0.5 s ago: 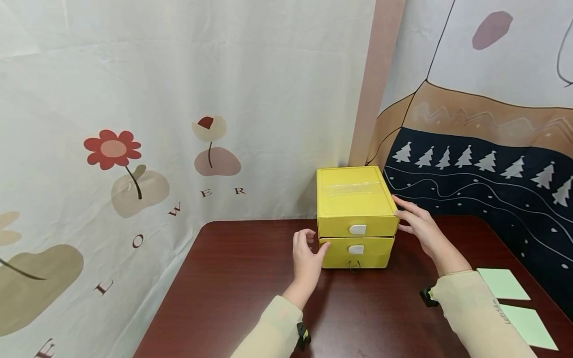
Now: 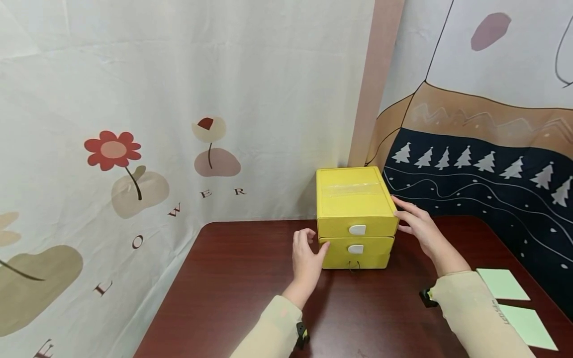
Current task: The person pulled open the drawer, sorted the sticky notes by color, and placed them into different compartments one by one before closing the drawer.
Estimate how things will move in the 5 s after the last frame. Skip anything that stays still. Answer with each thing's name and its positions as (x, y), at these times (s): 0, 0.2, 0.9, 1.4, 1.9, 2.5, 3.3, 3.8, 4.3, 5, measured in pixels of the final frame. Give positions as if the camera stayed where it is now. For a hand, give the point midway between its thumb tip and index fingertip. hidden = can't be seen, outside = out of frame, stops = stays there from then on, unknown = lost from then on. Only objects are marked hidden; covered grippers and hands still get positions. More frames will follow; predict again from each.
left hand: (315, 238) (313, 232) (312, 199) (314, 203) stops
right hand: (388, 201) (388, 201) (388, 201) (388, 201) (388, 203) (382, 243) (350, 274) (350, 275) (348, 273) (351, 281)

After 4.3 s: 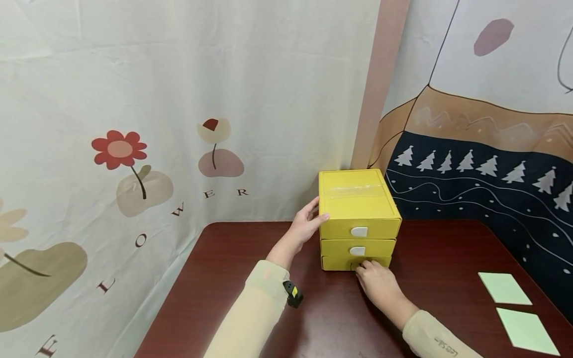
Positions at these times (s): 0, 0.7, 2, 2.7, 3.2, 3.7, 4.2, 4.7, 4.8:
yellow drawer with string loop: (355, 264) (356, 268) (358, 275) (359, 279) stops
right hand: (350, 275) (352, 282) (356, 297) (356, 303) (356, 307) (358, 304) (367, 294) (415, 268) (429, 267)

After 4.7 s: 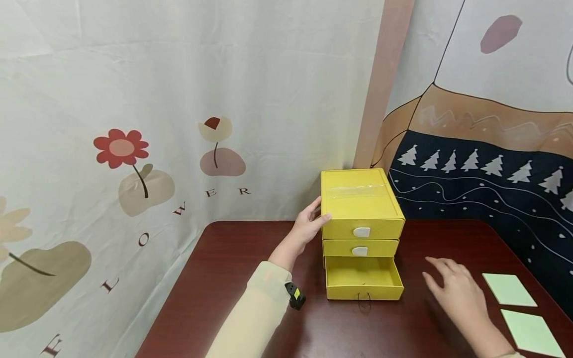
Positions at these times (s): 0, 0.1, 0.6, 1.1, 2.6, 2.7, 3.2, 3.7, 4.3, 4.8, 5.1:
light green sticky note pad: (509, 289) (509, 289) (509, 289) (508, 289) (496, 278) (493, 276) (484, 276) (481, 271) (464, 266) (454, 266) (444, 264)
right hand: (418, 269) (433, 267) (474, 270) (508, 299) (497, 286) (494, 284) (493, 271) (482, 272) (462, 273) (453, 273) (445, 273)

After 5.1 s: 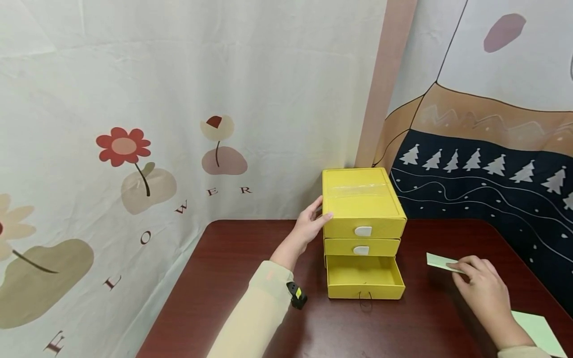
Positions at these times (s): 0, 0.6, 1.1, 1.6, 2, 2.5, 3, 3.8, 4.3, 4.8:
light green sticky note pad: (446, 264) (425, 266) (413, 267) (402, 270) (391, 272) (379, 272) (378, 269) (375, 267) stops
right hand: (446, 273) (425, 275) (414, 277) (403, 278) (393, 278) (381, 276) (376, 271) stops

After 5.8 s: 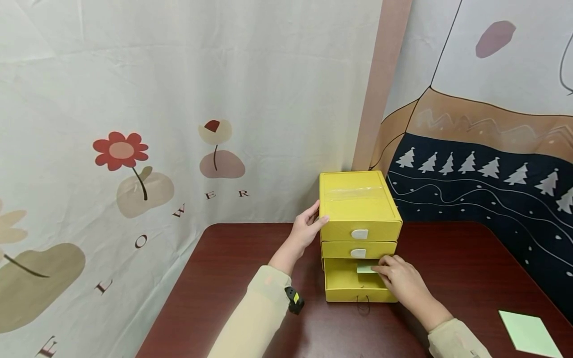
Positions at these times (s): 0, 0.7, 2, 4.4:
right hand: (370, 273) (370, 274) (388, 272) unknown

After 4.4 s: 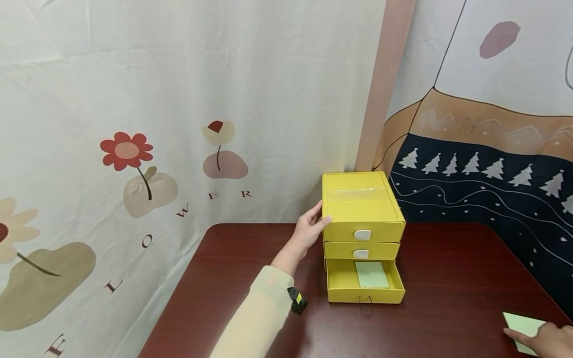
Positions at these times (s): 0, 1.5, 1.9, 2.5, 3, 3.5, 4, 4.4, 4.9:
light green sticky note pad: hidden hidden hidden (512, 316) (496, 300) (481, 283) (462, 276) (447, 274) (430, 273)

